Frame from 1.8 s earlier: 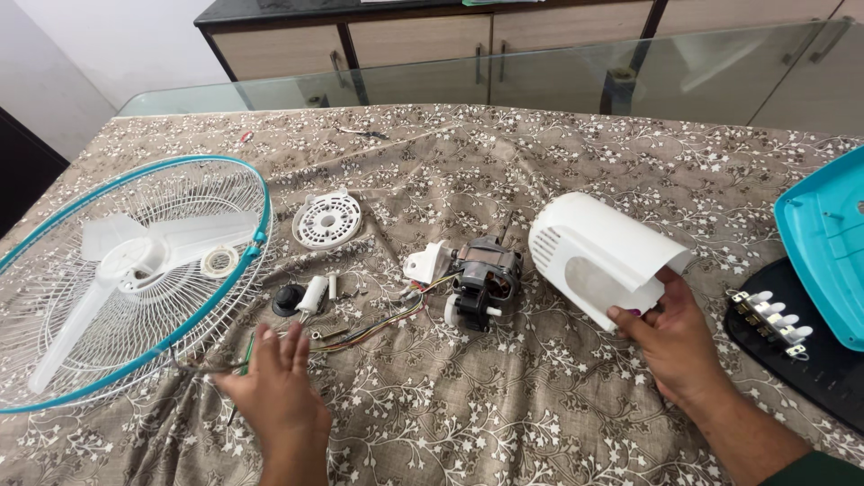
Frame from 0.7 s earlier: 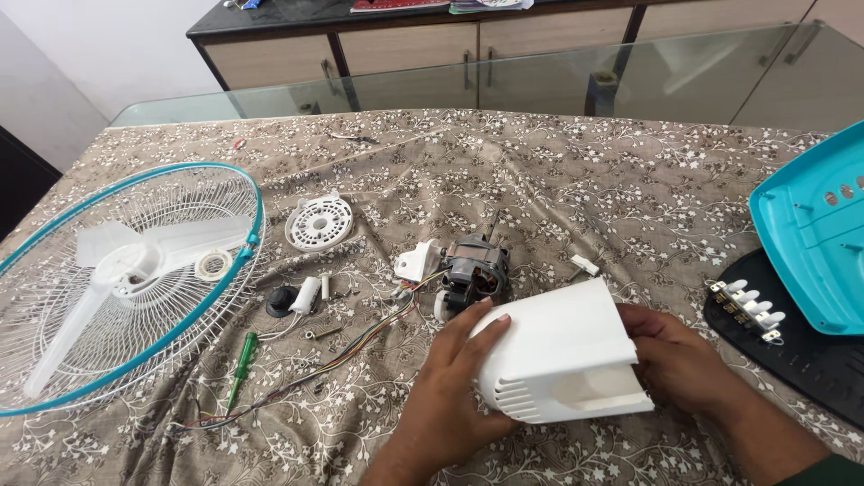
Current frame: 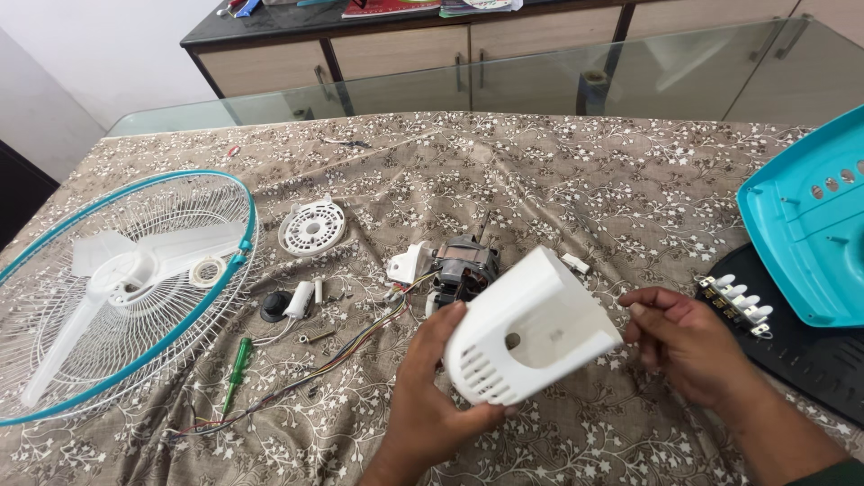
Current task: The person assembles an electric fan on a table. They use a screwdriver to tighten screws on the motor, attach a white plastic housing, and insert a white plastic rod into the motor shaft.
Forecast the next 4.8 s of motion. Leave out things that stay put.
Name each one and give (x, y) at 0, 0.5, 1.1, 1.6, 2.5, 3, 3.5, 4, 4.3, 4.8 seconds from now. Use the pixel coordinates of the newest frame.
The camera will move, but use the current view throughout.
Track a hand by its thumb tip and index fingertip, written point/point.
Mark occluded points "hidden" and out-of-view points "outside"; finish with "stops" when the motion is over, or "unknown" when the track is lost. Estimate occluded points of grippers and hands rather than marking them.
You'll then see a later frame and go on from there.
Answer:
white plastic motor housing: (532, 328) (559, 337) (572, 328) (538, 315) (340, 308) (568, 297) (582, 307) (580, 306) (574, 306) (550, 349)
fan motor with bracket and wires: (463, 267) (463, 267) (463, 267) (463, 267) (463, 267) (463, 267) (459, 273) (462, 267) (459, 268) (450, 251)
left hand: (511, 413)/(462, 305) (515, 380)/(498, 326) (463, 321)/(517, 343) (533, 397)/(469, 299) (282, 372)/(337, 329) (558, 413)/(550, 361) (476, 318)/(409, 271) (477, 291)/(423, 260) (465, 290)/(426, 262) (459, 273)/(415, 246)
right hand: (634, 306)/(616, 301) (616, 366)/(616, 269) (655, 315)/(601, 296) (624, 306)/(583, 282) (549, 336)/(532, 320) (577, 345)/(571, 301) (640, 322)/(573, 300) (635, 319)/(565, 299) (630, 321)/(563, 300) (588, 388)/(553, 323)

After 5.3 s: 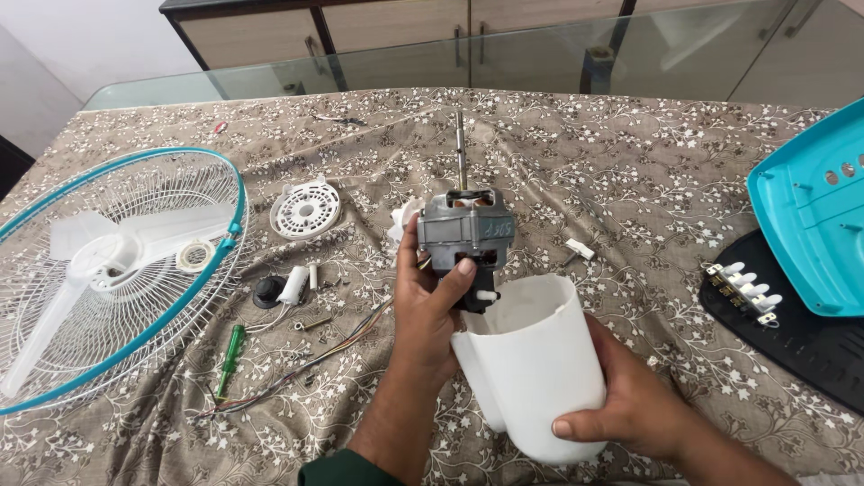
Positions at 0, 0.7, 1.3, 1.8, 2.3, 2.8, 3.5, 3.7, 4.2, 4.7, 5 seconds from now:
white plastic motor housing: (532, 367) (535, 360) (530, 363) (540, 353) (565, 379) (562, 354) (569, 339) (556, 333) (551, 330) (545, 350) (552, 350)
fan motor with bracket and wires: (466, 235) (494, 248) (511, 257) (523, 258) (556, 277) (574, 254) (611, 253) (620, 265) (623, 286) (622, 308) (623, 302)
left hand: (469, 266)/(422, 216) (430, 296)/(452, 250) (441, 312)/(461, 261) (506, 298)/(479, 262) (541, 297)/(542, 287) (521, 290)/(500, 240) (536, 369)/(481, 319) (518, 361)/(466, 306) (504, 358)/(477, 271) (462, 262)/(477, 251) (510, 241)/(518, 208)
right hand: (560, 423)/(553, 308) (555, 376)/(549, 324) (549, 380)/(542, 324) (577, 345)/(571, 315) (583, 260)/(548, 276) (608, 254)/(563, 266) (646, 263)/(590, 265) (653, 268)/(602, 261) (653, 289)/(601, 277) (643, 284)/(594, 274) (636, 282)/(593, 273)

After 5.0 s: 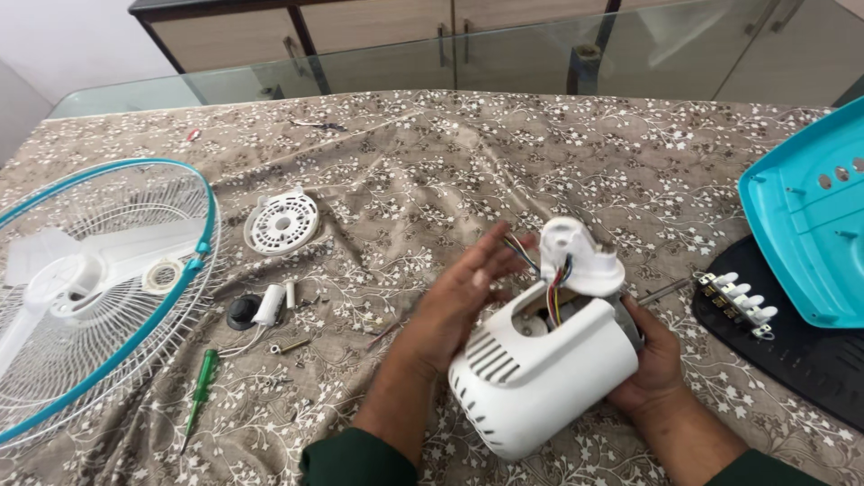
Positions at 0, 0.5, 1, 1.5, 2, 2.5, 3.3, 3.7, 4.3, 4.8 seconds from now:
white plastic motor housing: (543, 370) (536, 357) (529, 349) (516, 348) (505, 331) (499, 317) (493, 295) stops
fan motor with bracket and wires: (616, 320) (611, 314) (603, 315) (592, 324) (588, 312) (580, 295) (570, 277) stops
left hand: (489, 267)/(501, 224) (459, 307)/(453, 259) (508, 423)/(455, 313) (473, 402)/(455, 290) (460, 353)/(438, 275) (449, 325)/(417, 266) (430, 313)/(409, 267) (424, 315)/(405, 271) (304, 311)/(303, 297) (268, 311)/(291, 278)
right hand: (629, 297)/(584, 287) (628, 298)/(588, 289) (617, 295)/(581, 280) (588, 305)/(562, 306) (591, 301)/(583, 302) (574, 292)/(554, 295) (575, 303)/(562, 275) (568, 303)/(561, 275) (490, 396)/(494, 391) (449, 419)/(452, 406)

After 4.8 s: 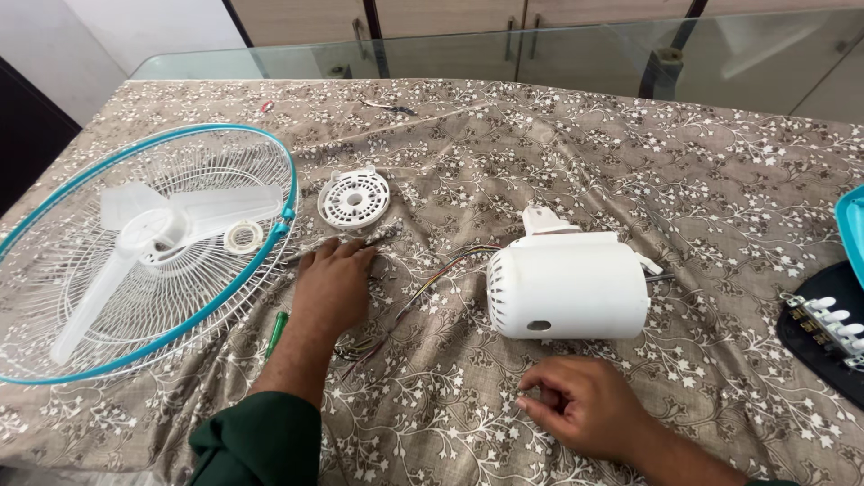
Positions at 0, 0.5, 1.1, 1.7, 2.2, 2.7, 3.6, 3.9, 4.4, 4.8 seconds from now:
white plastic motor housing: (567, 286) (567, 286) (567, 286) (567, 286) (571, 277) (560, 264) (562, 264) stops
fan motor with bracket and wires: (653, 278) (653, 278) (653, 278) (653, 278) (554, 214) (538, 206) (536, 206) (639, 254) stops
white plastic rod knob: hidden hidden (492, 289) (496, 326) (504, 309) (501, 304) (503, 307) (490, 314) (524, 345) (527, 333)
left hand: (350, 278)/(371, 249) (371, 265)/(374, 237) (479, 279)/(496, 276) (478, 311)/(489, 324) (569, 328)/(492, 266) (561, 310)/(498, 270) (563, 315)/(502, 293) (549, 322)/(488, 296) (536, 346)/(537, 353) (539, 334)/(538, 330)
right hand: (526, 401)/(527, 389) (531, 403)/(530, 385) (620, 337)/(652, 318) (656, 301)/(652, 248) (627, 301)/(624, 274) (621, 274)/(610, 254) (628, 276)/(614, 237) (651, 275)/(653, 240) (636, 308)/(631, 299) (687, 250)/(631, 267)

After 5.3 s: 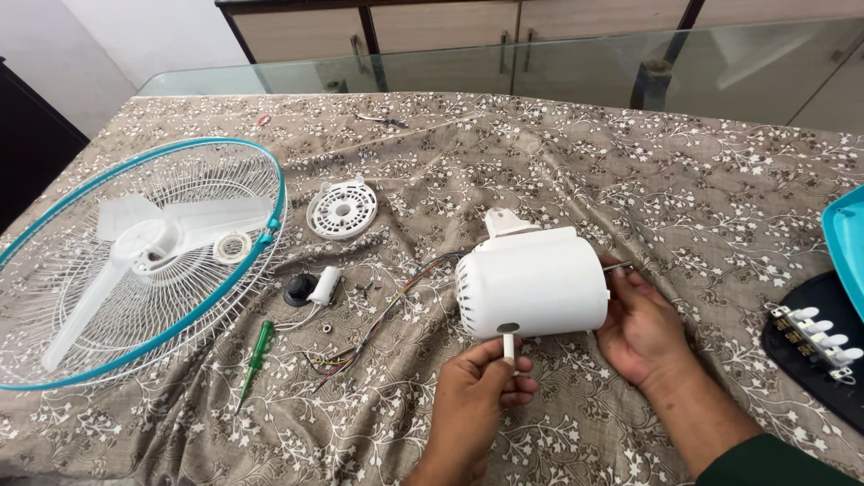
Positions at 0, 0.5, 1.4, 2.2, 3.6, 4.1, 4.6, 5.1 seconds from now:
fan motor with bracket and wires: (612, 267) (608, 269) (605, 273) (604, 272) (611, 270) (609, 286) stops
white plastic rod knob: (509, 347) (510, 335) (509, 333) (502, 329) (521, 341) (520, 345) (517, 344) (511, 341)
left hand: (509, 359)/(524, 346) (513, 342)/(517, 344) (518, 338)/(495, 344) (524, 350)/(487, 279) (537, 375)/(466, 270) (527, 368)/(464, 273) (528, 394)/(463, 274) (520, 371)/(462, 276)
right hand: (619, 271)/(603, 261) (610, 267)/(604, 265) (610, 269)/(601, 267) (614, 273)/(603, 268) (631, 265)/(614, 264) (519, 368)/(530, 352) (531, 349)/(515, 363) (522, 345)/(518, 364)

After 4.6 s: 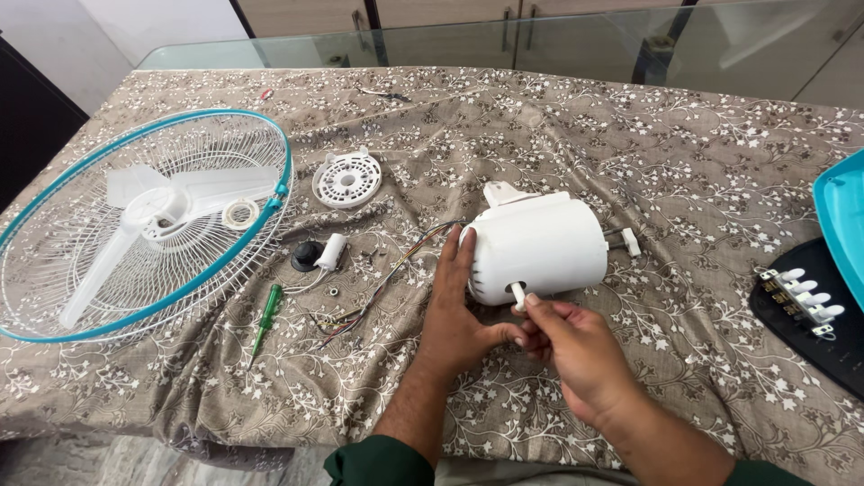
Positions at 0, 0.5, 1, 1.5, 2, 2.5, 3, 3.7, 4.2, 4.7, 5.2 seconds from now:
fan motor with bracket and wires: (613, 238) (613, 238) (613, 238) (613, 238) (613, 238) (613, 238) (613, 238) (613, 238) (517, 194) (521, 196) (527, 187)
white plastic rod knob: (520, 297) (514, 294) (513, 294) (515, 295) (510, 294) (517, 294) (513, 295) (511, 292) (508, 284) stops
left hand: (530, 342)/(469, 229) (523, 322)/(468, 230) (518, 315)/(469, 230) (518, 315)/(467, 228) (514, 316)/(466, 231) (506, 313)/(468, 229) (505, 314)/(470, 228) (496, 318)/(471, 227) (515, 307)/(458, 226) (496, 297)/(471, 240) (502, 288)/(472, 235)
right hand: (533, 303)/(518, 316) (525, 299)/(521, 318) (530, 297)/(522, 313) (533, 296)/(511, 318) (512, 303)/(511, 310) (510, 307)/(529, 309) (527, 294)/(517, 315) (518, 299)/(529, 323) (604, 252)/(584, 226) (586, 249)/(571, 244) (606, 268)/(568, 244)

